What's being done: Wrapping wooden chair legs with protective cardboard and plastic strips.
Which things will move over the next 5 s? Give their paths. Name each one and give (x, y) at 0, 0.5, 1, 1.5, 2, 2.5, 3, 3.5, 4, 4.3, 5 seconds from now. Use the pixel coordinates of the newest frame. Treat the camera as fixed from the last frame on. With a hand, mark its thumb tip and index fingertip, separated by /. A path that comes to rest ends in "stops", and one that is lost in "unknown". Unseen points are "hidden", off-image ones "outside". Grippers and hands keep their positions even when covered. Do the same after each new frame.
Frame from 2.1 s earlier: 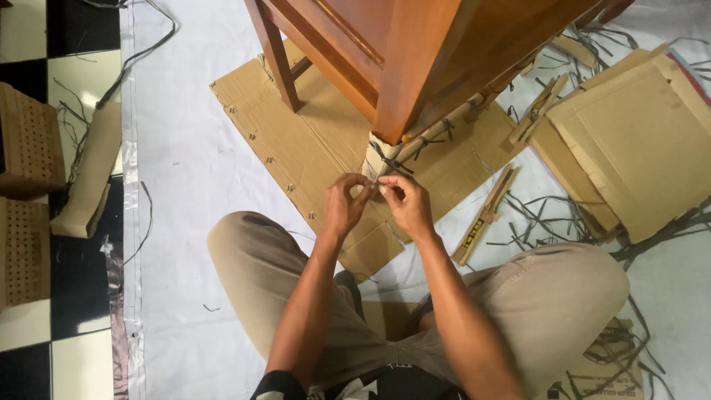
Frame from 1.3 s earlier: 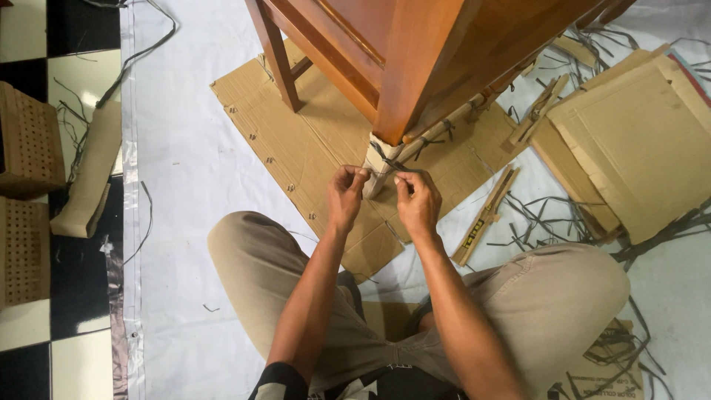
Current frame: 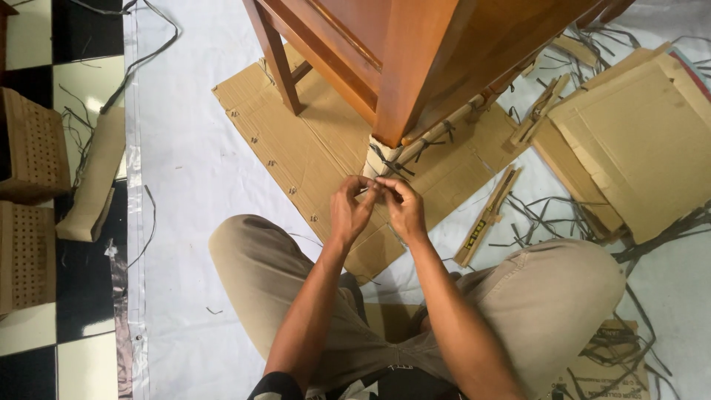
left hand: (377, 189)/(373, 188) (378, 180)/(378, 180) (375, 177)/(376, 181) (376, 180)/(377, 184) (374, 180)/(378, 189) (378, 184)/(377, 181) (374, 174)/(373, 175) (373, 172)/(372, 174) (364, 174)/(368, 172) (378, 198)/(375, 194) (426, 232)/(428, 229)
right hand: (382, 189)/(376, 180) (384, 188)/(382, 186) (380, 187)/(380, 181) (382, 188)/(381, 185) (379, 189)/(377, 184) (380, 188)/(376, 182) (387, 191)/(389, 185) (390, 195)/(393, 192) (378, 207)/(381, 205) (378, 213)/(384, 210) (428, 233)/(427, 230)

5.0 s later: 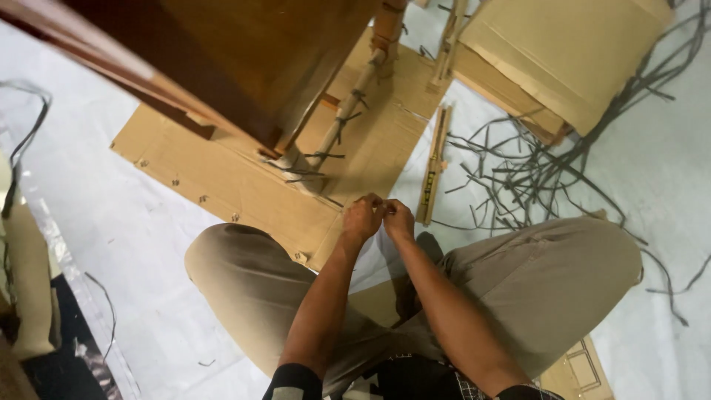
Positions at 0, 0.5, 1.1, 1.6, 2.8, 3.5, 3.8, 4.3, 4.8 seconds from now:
bent black plastic strip: (460, 187) (460, 187) (468, 174) (385, 171) (326, 154) (314, 168) (312, 168) (312, 168) (304, 178)
left hand: (378, 208)/(380, 204) (401, 222)/(398, 217) (402, 213)/(399, 209) (387, 185)/(390, 183) (318, 174)/(283, 153) (312, 179)/(276, 132) (311, 177)/(282, 151) (310, 174)/(280, 161) (314, 175)/(287, 157)
right hand: (384, 206)/(382, 204) (446, 198)/(460, 186) (453, 191)/(458, 181) (385, 212)/(383, 215) (332, 144)/(327, 140) (321, 167)/(322, 156) (318, 165)/(319, 162) (312, 160)/(312, 158) (300, 178)/(308, 158)

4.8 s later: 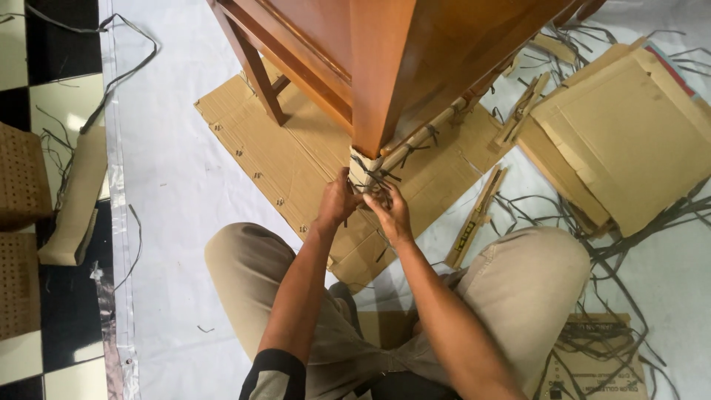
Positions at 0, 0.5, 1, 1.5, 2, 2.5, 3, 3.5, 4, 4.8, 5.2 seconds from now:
bent black plastic strip: (362, 198) (357, 204) (355, 198) (359, 200) (369, 204) (370, 211) (370, 213) (366, 211) (361, 212) stops
left hand: (373, 198)/(352, 173) (362, 206)/(349, 178) (353, 199)/(359, 200) (361, 207)/(364, 207) (367, 207)/(370, 207) (371, 206)/(372, 210) (371, 208)/(370, 213) (372, 214)/(372, 215) (360, 219)/(362, 212) (361, 205)/(361, 211) (350, 197)/(358, 203)
right hand: (363, 198)/(374, 181) (359, 194)/(375, 182) (358, 197)/(375, 184) (362, 200)/(378, 191) (374, 210)/(374, 204) (374, 220)/(373, 219) (382, 219)/(379, 215) (363, 208)/(368, 205) stops

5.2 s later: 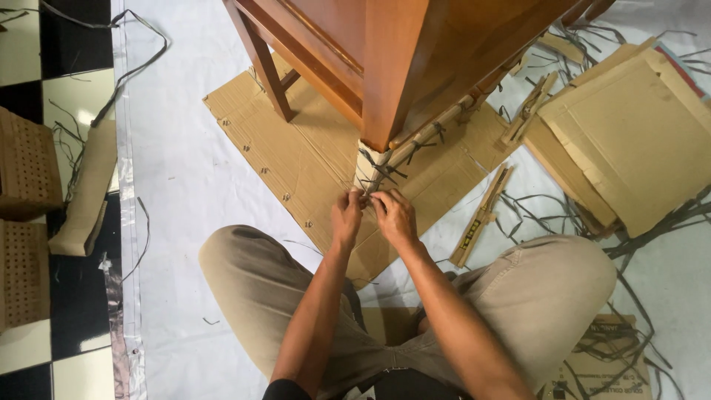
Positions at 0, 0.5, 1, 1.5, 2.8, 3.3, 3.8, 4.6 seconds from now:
left hand: (356, 188)/(363, 195) (365, 189)/(365, 194) (365, 190)/(366, 194) (364, 193)/(365, 194) (355, 193)/(351, 197) (353, 193)/(353, 191) (364, 203)/(372, 194) (354, 197)/(357, 192)

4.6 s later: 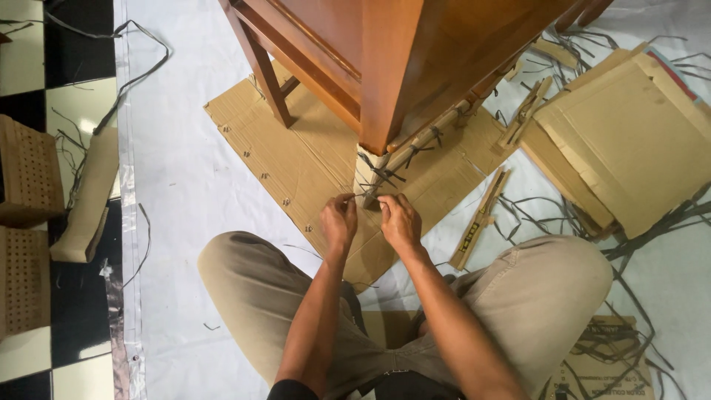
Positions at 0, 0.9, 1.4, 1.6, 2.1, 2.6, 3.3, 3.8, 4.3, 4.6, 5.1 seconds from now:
left hand: (351, 202)/(354, 197) (362, 209)/(370, 204) (370, 202)/(365, 205) (358, 190)/(369, 199) (369, 197)/(367, 201) (363, 195)/(367, 202) (364, 196)/(367, 205) (362, 197)/(365, 205) (364, 201)/(365, 204) (362, 197)/(363, 198) (354, 191)/(355, 192)
right hand: (384, 206)/(378, 200) (372, 207)/(370, 196) (368, 206)/(366, 199) (370, 205)/(370, 200) (373, 208)/(372, 205) (370, 205)/(370, 202) (372, 203)/(376, 199) (371, 207)/(368, 200) (373, 206)/(368, 199) (374, 204)/(374, 197) (386, 205)/(390, 204)

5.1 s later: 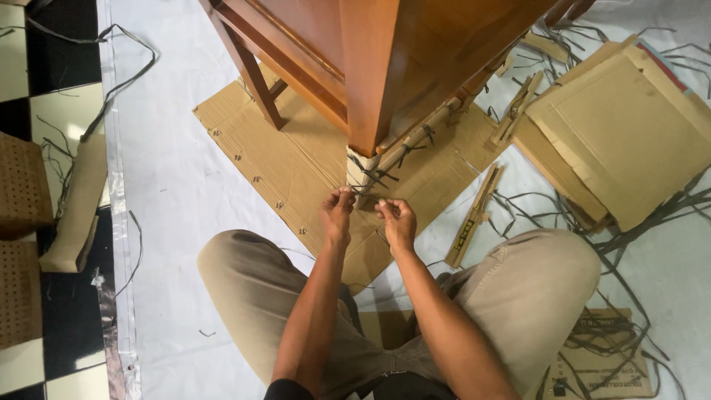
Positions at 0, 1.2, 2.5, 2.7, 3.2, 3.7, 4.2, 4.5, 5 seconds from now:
thin black plastic strip: (435, 262) (435, 262) (461, 272) (465, 271) (468, 274) (495, 257) (484, 224) (451, 216) (405, 205)
left hand: (348, 188)/(349, 190) (351, 198)/(354, 201) (450, 271)/(447, 267) (452, 270)/(448, 267) (447, 275)/(443, 270) (466, 249)/(462, 249) (456, 217)/(457, 217) (434, 208)/(434, 210) (393, 200)/(394, 209)
right hand: (380, 202)/(384, 201) (380, 220)/(378, 220) (443, 268)/(441, 269) (450, 268)/(449, 268) (451, 297)/(461, 281) (479, 258)/(490, 241) (450, 239)/(450, 227) (426, 233)/(425, 226) (396, 228)/(390, 222)

